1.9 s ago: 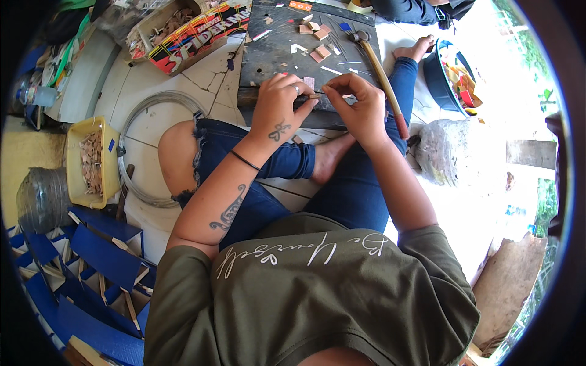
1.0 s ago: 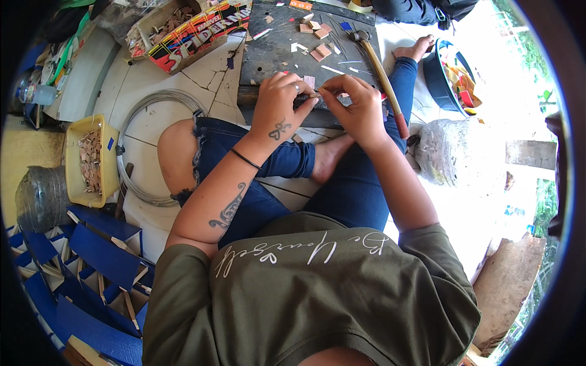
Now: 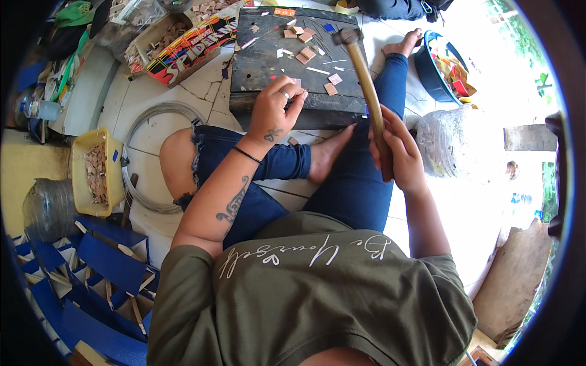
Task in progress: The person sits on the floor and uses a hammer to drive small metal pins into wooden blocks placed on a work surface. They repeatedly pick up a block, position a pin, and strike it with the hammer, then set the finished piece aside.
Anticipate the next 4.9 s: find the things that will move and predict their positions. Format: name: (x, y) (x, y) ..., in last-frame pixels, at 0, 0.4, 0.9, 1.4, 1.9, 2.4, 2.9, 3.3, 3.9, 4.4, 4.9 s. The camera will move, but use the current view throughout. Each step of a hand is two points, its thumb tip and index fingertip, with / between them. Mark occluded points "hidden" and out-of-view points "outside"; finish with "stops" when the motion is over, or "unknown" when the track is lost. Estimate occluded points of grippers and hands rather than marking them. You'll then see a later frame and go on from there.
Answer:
wooden-handled hammer: (371, 99) (352, 112) (353, 110) (348, 114) (349, 118) (356, 109) (361, 107) (375, 70) hidden hidden (366, 71)
small wooden block: (301, 92) (302, 92) (302, 92) (302, 91) (302, 93) (303, 91) (303, 91) (216, 91) hidden hidden hidden
small wooden block: (290, 34) (290, 34) (290, 34) (290, 34) (290, 34) (290, 34) (290, 34) (290, 34) (290, 34) (293, 33) (294, 85)
thin metal pin: hidden hidden hidden hidden hidden hidden hidden hidden hidden (325, 37) (329, 63)
left hand: (304, 95)/(300, 96) (304, 95)/(302, 95) (305, 94)/(302, 95) (305, 95)/(302, 95) (303, 95)/(301, 96) (305, 94)/(301, 96) (305, 94)/(302, 94) (207, 93)/(206, 94) (101, 128)/(81, 129) (291, 39)/(287, 33) (293, 88)/(289, 82)
right hand: (379, 132)/(373, 107) (382, 161)/(377, 126) (383, 159)/(378, 126) (383, 155)/(378, 124) (381, 155)/(375, 123) (383, 157)/(378, 124) (387, 148)/(382, 116) (383, 93)/(386, 68) (328, 51)/(333, 44) (327, 42)/(329, 43) (333, 64)/(329, 57)

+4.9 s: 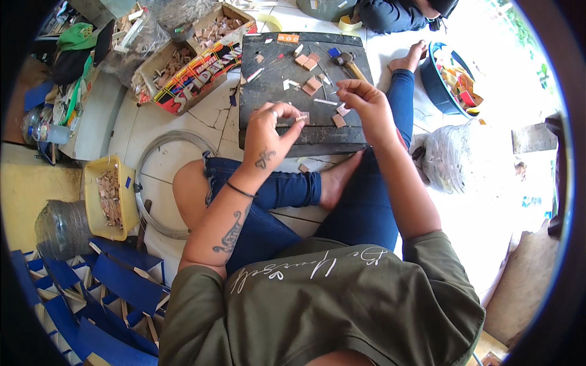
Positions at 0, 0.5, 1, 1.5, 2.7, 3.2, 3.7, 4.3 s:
wooden-handled hammer: (358, 75) (358, 75) (358, 75) (358, 75) (343, 149) (351, 144) (354, 145) (378, 103)
small wooden block: (301, 118) (301, 130) (301, 129) (302, 129) (303, 123) (304, 123) (304, 122) (288, 123)
thin metal pin: (335, 91) (315, 124) (307, 125) (306, 126) hidden hidden hidden hidden
left hand: (300, 120)/(296, 115) (303, 134)/(299, 129) (302, 133)/(298, 127) (304, 132)/(299, 128) (304, 125)/(300, 127) (304, 124)/(300, 126) (305, 124)/(300, 126) (277, 116)/(278, 115)
right hand: (339, 93)/(335, 85) (321, 120)/(323, 114) (311, 123)/(314, 118) (308, 124)/(312, 118) (372, 182)/(364, 150) (378, 180)/(371, 147) (376, 184)/(369, 152) (392, 130)/(390, 108)

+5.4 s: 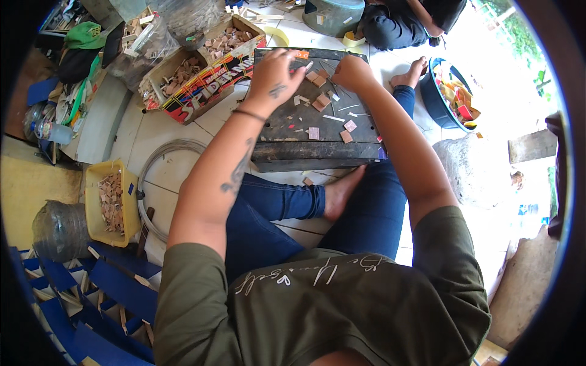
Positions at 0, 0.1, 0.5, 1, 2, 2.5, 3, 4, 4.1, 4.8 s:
wooden-handled hammer: hidden hidden (382, 127) (382, 127) (382, 127) (382, 127) (386, 131) (355, 164) stops
small wooden block: (309, 66) (309, 65) (303, 113) (308, 141) stops
thin metal pin: hidden hidden (352, 94) (318, 139) (311, 136) (315, 132) hidden hidden hidden hidden
left hand: (300, 69)/(293, 54) (310, 65)/(303, 55) (305, 117)/(301, 110) (307, 146)/(303, 142) (309, 144)/(304, 141) (314, 139)/(311, 139) (311, 138)/(307, 139) stops
right hand: (334, 77)/(340, 75) (334, 78)/(340, 76) (352, 98)/(345, 90) (320, 134)/(325, 130) (315, 136)/(318, 131) (335, 131)/(343, 117) (390, 157)/(388, 140) (380, 199)/(375, 167) (379, 199)/(375, 167) (375, 198)/(368, 166)

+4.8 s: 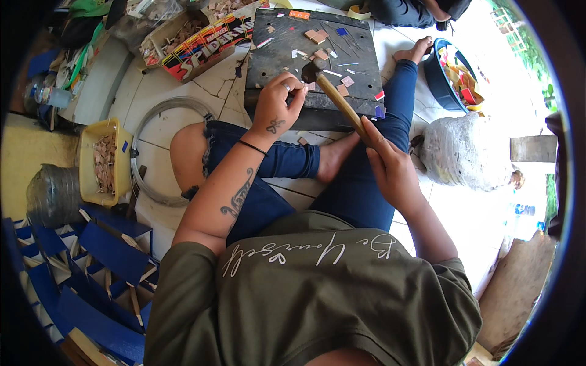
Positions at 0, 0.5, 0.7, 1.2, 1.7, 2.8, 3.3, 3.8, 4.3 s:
wooden-handled hammer: (346, 109) (346, 109) (345, 109) (380, 76) hidden (382, 85) stops
small wooden block: (305, 86) (304, 86) (304, 87) (207, 90) hidden hidden hidden hidden hidden
thin metal pin: hidden hidden hidden hidden hidden (327, 62) (336, 59) (319, 84) (314, 91)
left hand: (305, 89)/(299, 92) (305, 90)/(301, 92) (305, 89)/(301, 91) (196, 91)/(198, 90) (85, 117)/(71, 119) (311, 98)/(306, 91) (309, 99)/(304, 92) (309, 101)/(304, 96) (311, 101)/(305, 97)
right hand: (370, 154)/(364, 119) (367, 153)/(364, 116) (370, 151)/(369, 115) (385, 104)/(388, 85) (337, 50)/(342, 43) (330, 65)/(336, 52) (337, 62)/(340, 53) (322, 80)/(322, 77) (317, 88)/(320, 83)

